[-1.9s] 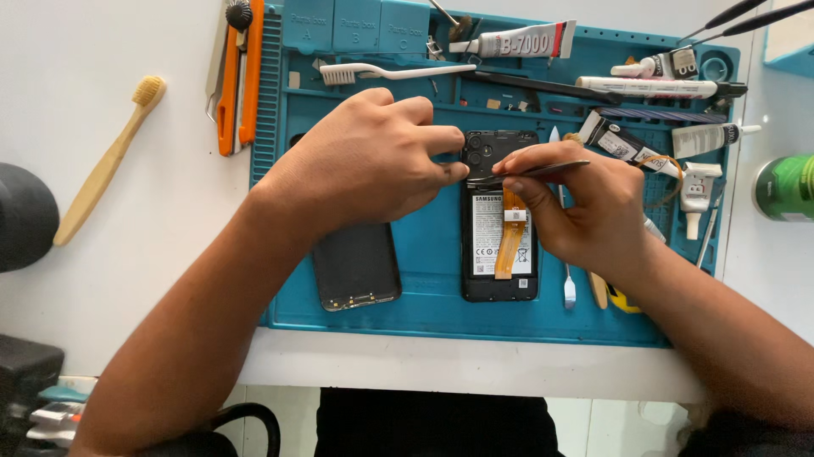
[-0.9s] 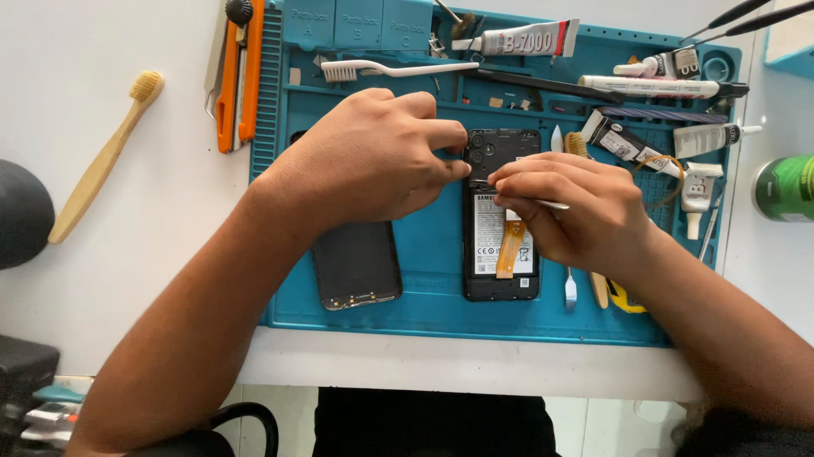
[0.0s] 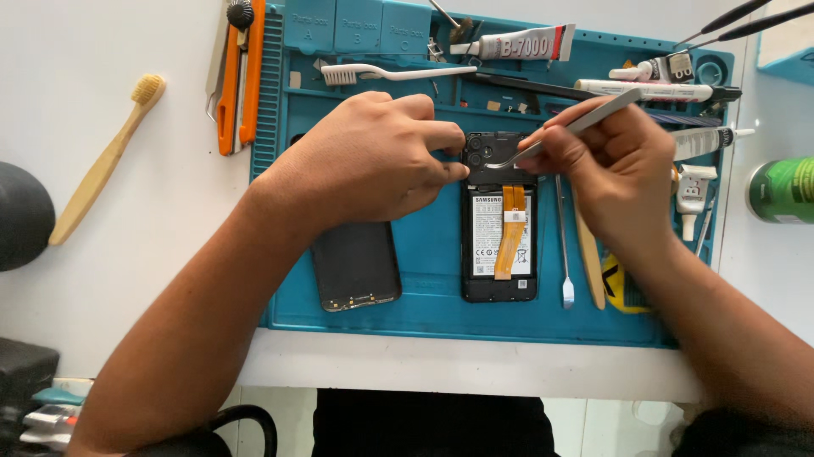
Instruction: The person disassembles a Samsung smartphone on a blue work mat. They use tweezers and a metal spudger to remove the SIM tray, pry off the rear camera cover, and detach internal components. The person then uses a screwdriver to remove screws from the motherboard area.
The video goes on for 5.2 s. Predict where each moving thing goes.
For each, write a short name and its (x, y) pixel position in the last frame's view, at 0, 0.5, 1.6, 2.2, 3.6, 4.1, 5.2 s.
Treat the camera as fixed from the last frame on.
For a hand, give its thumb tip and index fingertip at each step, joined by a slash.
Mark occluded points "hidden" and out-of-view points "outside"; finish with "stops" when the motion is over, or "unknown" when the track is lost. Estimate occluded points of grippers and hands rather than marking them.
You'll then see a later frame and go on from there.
curved metal tweezers: (567, 129) (634, 86) (532, 133) (526, 121) (512, 133) (602, 69) (531, 102)
left hand: (445, 179)/(458, 177) (443, 178)/(458, 183) (424, 171)/(428, 180) (425, 172)/(430, 179) (417, 154)/(423, 160) stops
right hand: (551, 138)/(550, 126) (594, 90)/(606, 79) (507, 145)/(516, 128) (508, 140)/(508, 122) (496, 148)/(498, 137) (567, 81)/(572, 72) (502, 122)/(509, 104)

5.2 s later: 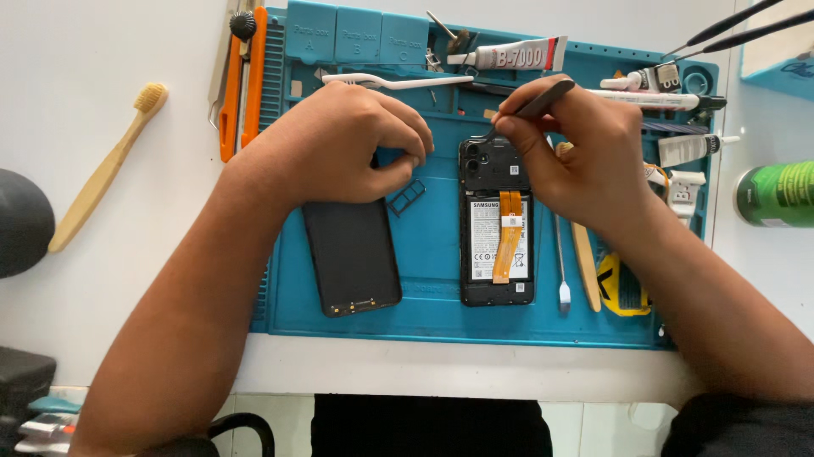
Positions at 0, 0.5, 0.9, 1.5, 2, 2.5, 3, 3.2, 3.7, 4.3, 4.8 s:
curved metal tweezers: (527, 110) (510, 114) (500, 114) (483, 114) (505, 100) (508, 104) (500, 112) (503, 110) (494, 115) (502, 104) (496, 109)
right hand: (499, 130)/(505, 112) (487, 132)/(492, 118) (480, 135)/(486, 118) (471, 131)/(475, 124) (483, 117)/(489, 106) (485, 123)/(492, 110) (483, 127)/(486, 119) (484, 125)/(489, 114) (478, 133)/(481, 123) (483, 123)/(487, 109) (480, 124)/(482, 115)

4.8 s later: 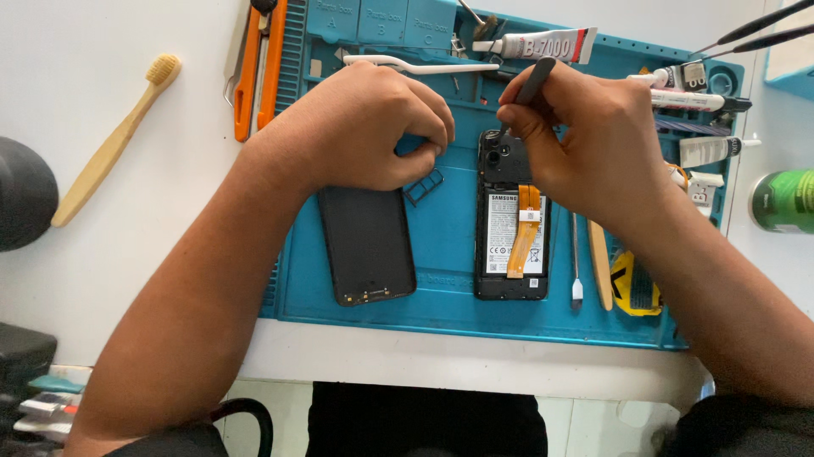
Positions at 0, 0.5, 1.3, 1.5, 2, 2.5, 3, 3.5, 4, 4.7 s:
curved metal tweezers: (524, 98) (537, 88) (536, 91) (568, 71) (631, 83) (672, 87) (637, 103) (615, 115) (614, 113) (625, 99)
right hand: (506, 113)/(508, 103) (511, 109)/(517, 91) (508, 107)/(514, 98) (535, 81)/(539, 73) (605, 91)/(608, 86) (633, 90)/(649, 76) (597, 127)/(615, 96) (583, 135)/(594, 108) (577, 132)/(589, 110) (586, 117)/(599, 94)

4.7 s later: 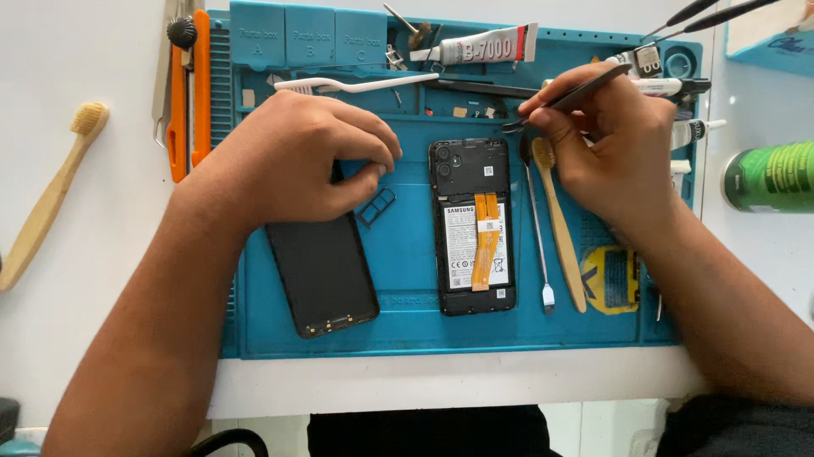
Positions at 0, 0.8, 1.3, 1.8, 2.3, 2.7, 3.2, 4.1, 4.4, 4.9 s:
curved metal tweezers: (568, 98) (527, 109) (525, 111) (533, 100) (589, 81) (570, 92) (584, 82) (606, 262) stops
right hand: (532, 119)/(541, 95) (499, 140)/(505, 108) (495, 140)/(502, 111) (498, 127)/(509, 103) (545, 102)/(563, 88) (533, 114)/(544, 93) (544, 109)/(581, 43) (599, 280)/(601, 265) (596, 271)/(595, 258) (520, 245)/(546, 252)

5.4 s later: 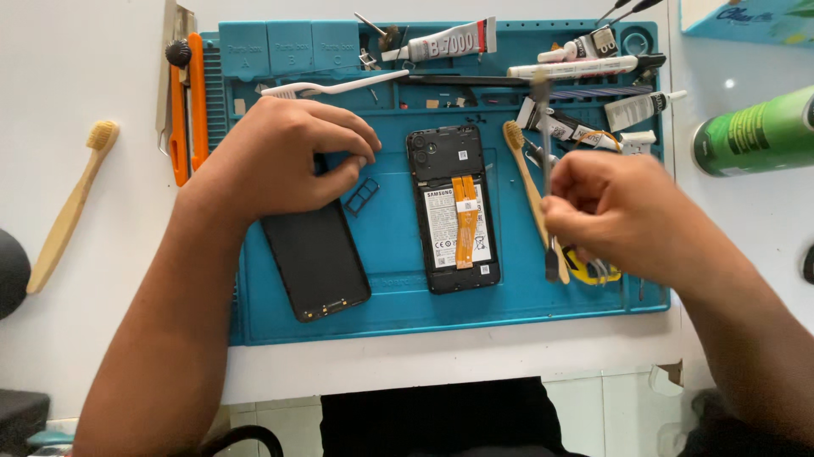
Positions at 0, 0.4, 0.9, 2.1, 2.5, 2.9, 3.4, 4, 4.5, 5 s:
curved metal tweezers: (537, 184) (512, 160) stops
flat metal spudger: (546, 175) (616, 73) (607, 114) (589, 101) (609, 91) (602, 150) (556, 239) (544, 233) (498, 260) (479, 266)
left hand: (364, 160)/(370, 166) (379, 158)/(381, 157) (399, 155)/(395, 150) (399, 168)/(402, 160) (402, 167)/(400, 160) (403, 170)/(401, 153) (406, 172)/(402, 153) (405, 163)/(402, 158) (405, 159)/(397, 169) (404, 161)/(391, 169)
right hand: (542, 213)/(550, 225) (558, 105)/(559, 106) (556, 137)/(547, 131) (549, 122)/(539, 121) (559, 116)/(552, 112) (543, 173)/(546, 153) (506, 232)/(503, 206) (495, 218)/(495, 203) (469, 244)/(483, 232) (461, 246)/(473, 244)

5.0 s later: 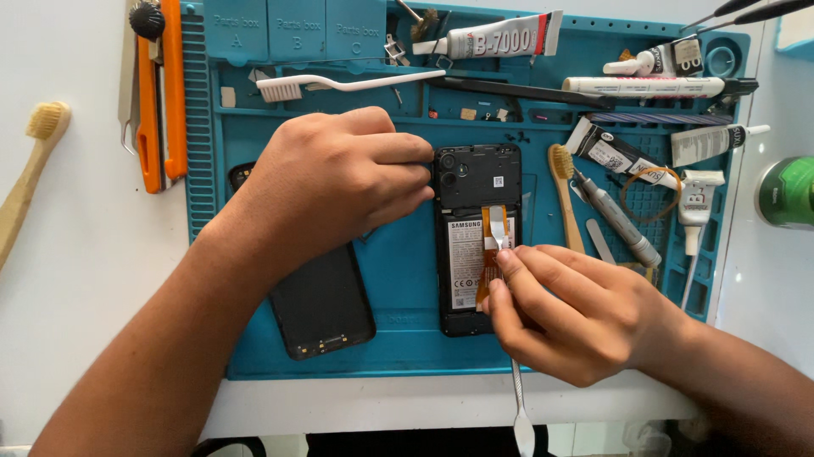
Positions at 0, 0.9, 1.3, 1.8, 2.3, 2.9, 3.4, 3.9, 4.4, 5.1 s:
flat metal spudger: (511, 330) (572, 320) (519, 334) (505, 334) (532, 336) (510, 334) (500, 326) (546, 329) (555, 330) (547, 327)
right hand: (488, 295)/(503, 295) (517, 291)/(518, 265) (483, 302)/(500, 288) (483, 300)/(490, 294) (499, 297)/(511, 286) (485, 304)/(495, 288) (483, 301)/(483, 287) (509, 288)/(514, 278) stops

